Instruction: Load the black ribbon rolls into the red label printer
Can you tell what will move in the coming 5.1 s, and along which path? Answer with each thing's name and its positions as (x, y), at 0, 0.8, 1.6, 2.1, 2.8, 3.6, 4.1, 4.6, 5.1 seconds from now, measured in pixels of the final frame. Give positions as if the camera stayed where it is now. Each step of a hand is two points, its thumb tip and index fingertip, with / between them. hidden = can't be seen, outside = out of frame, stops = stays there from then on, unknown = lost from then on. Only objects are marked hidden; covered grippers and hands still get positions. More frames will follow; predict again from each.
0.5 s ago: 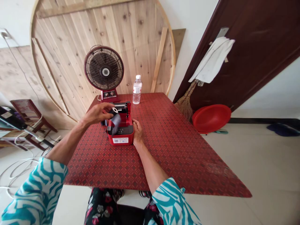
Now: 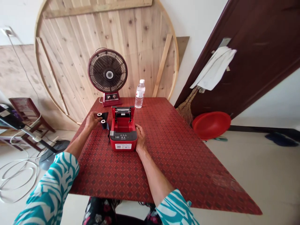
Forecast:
black ribbon roll: (104, 124) (104, 124) (126, 128) (122, 128) stops
left hand: (102, 118)/(99, 115) (105, 127)/(102, 125) (122, 129)/(126, 126) (120, 127)/(124, 130) (114, 104)/(114, 100) (112, 132)/(117, 131) (102, 128)/(104, 123) (110, 131)/(112, 125) (111, 132)/(113, 125)

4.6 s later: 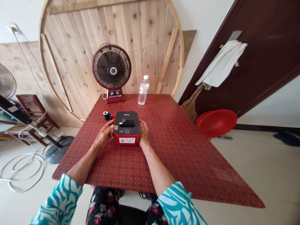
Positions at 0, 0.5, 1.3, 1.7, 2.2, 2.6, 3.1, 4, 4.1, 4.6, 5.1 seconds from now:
black ribbon roll: (106, 116) (106, 116) (106, 116) (106, 116) (106, 116) (106, 116) (106, 116) (106, 116) (106, 116) (103, 108) (127, 120)
black ribbon roll: (127, 122) (127, 122) (127, 122) (127, 122) (126, 122) (126, 121) (125, 115) (104, 122) stops
left hand: (114, 125)/(116, 120) (116, 126)/(117, 120) (116, 128)/(117, 121) (116, 127)/(115, 121) (125, 118)/(127, 119) (127, 123)/(129, 123) (124, 118)/(126, 113) (101, 114)/(100, 113) (104, 116)/(103, 113) (105, 111)/(105, 108) (127, 122)/(130, 119)

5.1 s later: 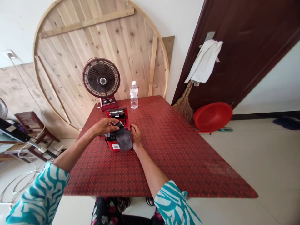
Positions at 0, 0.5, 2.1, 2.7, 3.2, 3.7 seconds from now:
left hand: (119, 128)/(121, 126) (117, 130)/(124, 130) (121, 143)/(118, 134) (121, 141)/(114, 131) (104, 131)/(106, 129) (109, 131)/(111, 129)
right hand: (132, 128)/(129, 125) (132, 127)/(128, 124) (134, 121)/(129, 124) (134, 126)/(129, 127) stops

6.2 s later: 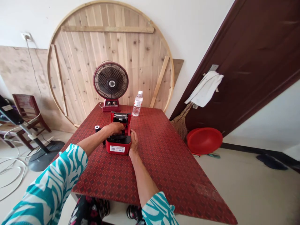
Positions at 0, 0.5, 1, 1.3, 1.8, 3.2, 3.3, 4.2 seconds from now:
black ribbon roll: (120, 132) (120, 133) (98, 113) (103, 118) (104, 123) stops
black ribbon roll: (97, 129) (97, 129) (97, 129) (97, 129) (99, 130) (118, 132) stops
left hand: (119, 134)/(123, 135) (120, 133)/(124, 132) (99, 113)/(98, 110) (104, 120)/(103, 115) (102, 123)/(102, 118) (118, 134)/(123, 136) (121, 133)/(124, 133) (115, 138)/(118, 138)
right hand: (132, 133)/(130, 130) (132, 133)/(130, 130) (132, 133)/(130, 130) (132, 133)/(130, 131) (132, 133)/(130, 130) (131, 133)/(128, 129) (131, 133)/(129, 129) (135, 115)/(133, 113)

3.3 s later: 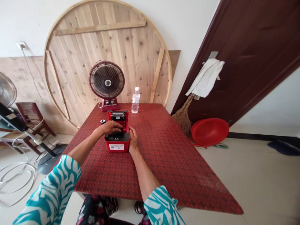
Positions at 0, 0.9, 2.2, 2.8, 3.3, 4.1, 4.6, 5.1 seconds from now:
left hand: (120, 131)/(123, 132) (113, 137)/(117, 136) (101, 135)/(106, 127) (104, 131)/(108, 127) (107, 133)/(109, 127) (107, 133)/(109, 126) (107, 134)/(109, 127) (110, 127)/(111, 125)
right hand: (130, 131)/(128, 127) (132, 112)/(130, 110) (134, 130)/(132, 125) (132, 131)/(129, 128) stops

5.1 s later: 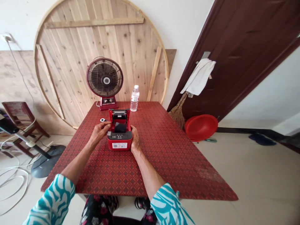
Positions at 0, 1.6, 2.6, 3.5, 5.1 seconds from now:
black ribbon roll: (103, 121) hidden (103, 122) (120, 126) (119, 131)
black ribbon roll: (120, 127) (118, 120) (101, 132) stops
left hand: (111, 126)/(112, 124) (115, 122)/(116, 116) (104, 123)/(104, 123) (122, 127)/(123, 125) (118, 136)/(120, 134)
right hand: (133, 129)/(129, 126) (132, 128)/(129, 125) (132, 129)/(129, 126) (131, 128)/(128, 125) (132, 111)/(127, 111)

